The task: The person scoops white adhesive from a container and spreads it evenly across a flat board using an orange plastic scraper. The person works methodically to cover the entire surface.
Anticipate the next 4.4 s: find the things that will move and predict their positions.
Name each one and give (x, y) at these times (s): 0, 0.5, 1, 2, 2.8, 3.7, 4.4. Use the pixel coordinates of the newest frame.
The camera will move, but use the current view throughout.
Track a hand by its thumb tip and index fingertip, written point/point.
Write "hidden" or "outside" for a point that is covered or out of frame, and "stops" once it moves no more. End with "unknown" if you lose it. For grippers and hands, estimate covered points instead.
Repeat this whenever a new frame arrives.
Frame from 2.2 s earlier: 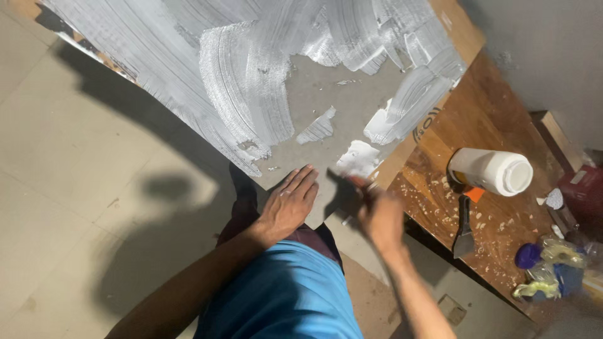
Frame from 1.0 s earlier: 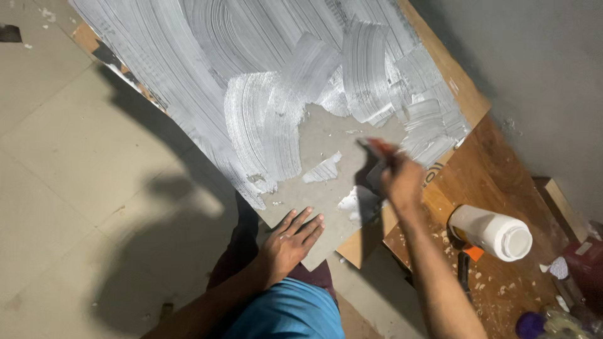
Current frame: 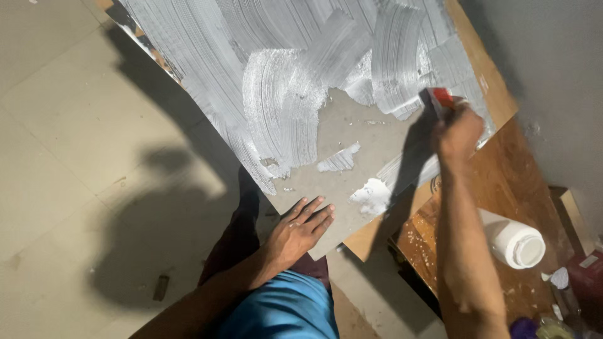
orange plastic scraper: (440, 98) (475, 104) (366, 160) (402, 107) (308, 156) (348, 114) (379, 84)
grey adhesive-coated laminate sheet: (316, 89) (309, 88) (313, 92) (315, 84) (329, 96) (340, 68) (346, 77)
left hand: (316, 232)/(330, 213) (316, 235)/(330, 217) (313, 234)/(329, 215) (311, 238)/(329, 218) (309, 242)/(324, 217) (328, 209)/(311, 204) (326, 205)/(320, 198)
right hand: (440, 116)/(440, 104) (465, 110)/(472, 112) (381, 173)/(382, 156) (399, 125)/(405, 112) (326, 158)/(323, 151) (348, 133)/(349, 118) (385, 93)/(386, 96)

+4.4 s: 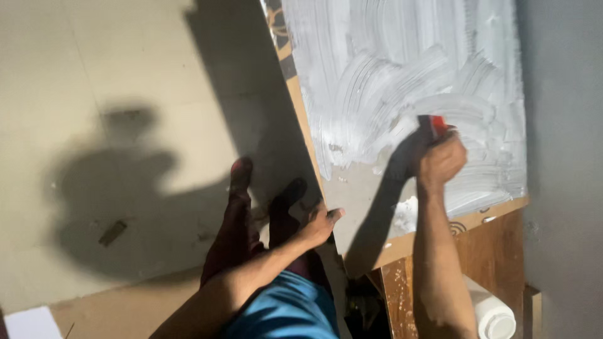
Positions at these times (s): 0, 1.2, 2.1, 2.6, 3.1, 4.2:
orange plastic scraper: (436, 125) (420, 94) (330, 167) (472, 194) (395, 213) (373, 166)
grey adhesive-coated laminate sheet: (410, 108) (413, 110) (416, 116) (414, 133) (412, 151) (415, 130)
left hand: (342, 210)/(335, 202) (343, 210)/(335, 200) (342, 208)/(329, 200) (343, 211)/(331, 205) (343, 212)/(327, 215) (347, 210)/(328, 198)
right hand: (438, 135)/(437, 138) (422, 104)/(422, 102) (348, 167)/(336, 161) (463, 199)/(463, 204) (400, 221)/(403, 219) (384, 173)/(380, 174)

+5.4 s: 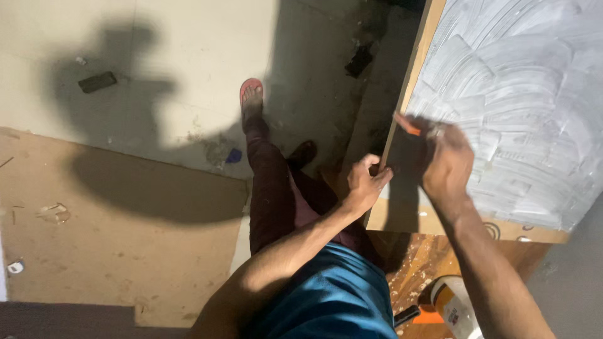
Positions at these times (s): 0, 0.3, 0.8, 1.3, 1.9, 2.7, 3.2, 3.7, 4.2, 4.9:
orange plastic scraper: (408, 125) (435, 83) (443, 142) (461, 175) (434, 168) (427, 177) (487, 209) (494, 213) (481, 217) (515, 208)
grey adhesive-coated laminate sheet: (509, 113) (526, 99) (533, 103) (529, 117) (528, 120) (535, 118) (529, 132) (508, 139) (493, 149) (496, 149)
left hand: (392, 169)/(386, 170) (396, 170)/(386, 171) (391, 178)/(384, 170) (390, 178)/(379, 168) (390, 179)/(380, 169) (389, 177)/(376, 168) (393, 178)/(374, 164) (394, 176)/(371, 154) (390, 174)/(366, 148) (396, 175)/(371, 152)
right hand: (436, 128)/(419, 120) (442, 104)/(439, 92) (462, 165)/(451, 143) (479, 196)/(475, 174) (452, 182)/(445, 171) (434, 205)/(436, 188) (489, 227)/(497, 209) (491, 230)/(504, 212) (473, 237)/(483, 214) (520, 220)/(512, 232)

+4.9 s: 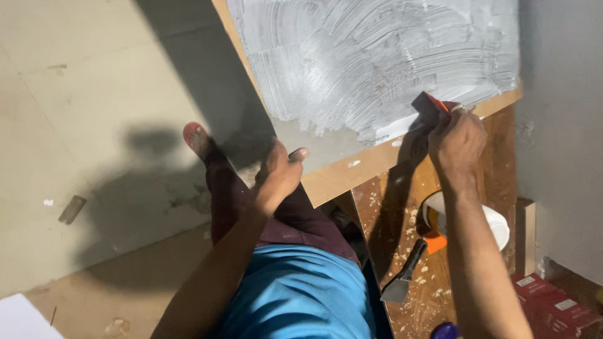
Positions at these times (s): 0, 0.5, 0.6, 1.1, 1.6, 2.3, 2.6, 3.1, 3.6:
orange plastic scraper: (438, 105) (405, 128) (427, 118) (391, 125) (338, 139) (364, 140) (359, 139) (379, 132) (370, 146)
grey adhesive-coated laminate sheet: (377, 66) (373, 71) (370, 69) (364, 73) (361, 58) (354, 75) (355, 73) (356, 80) (355, 95)
left hand: (305, 148)/(276, 140) (304, 152)/(278, 142) (303, 151)/(278, 144) (298, 164)/(279, 148) (291, 151)/(286, 159) (289, 145)/(285, 157) (289, 147)/(284, 159) (291, 148)/(284, 161) (290, 153)/(284, 166)
right hand: (449, 113)/(449, 130) (413, 150)/(418, 146) (425, 131)/(431, 134) (394, 146)/(390, 139) (337, 155)/(351, 133) (364, 158)/(364, 149) (355, 155)/(358, 147) (376, 151)/(376, 138) (368, 166)/(369, 162)

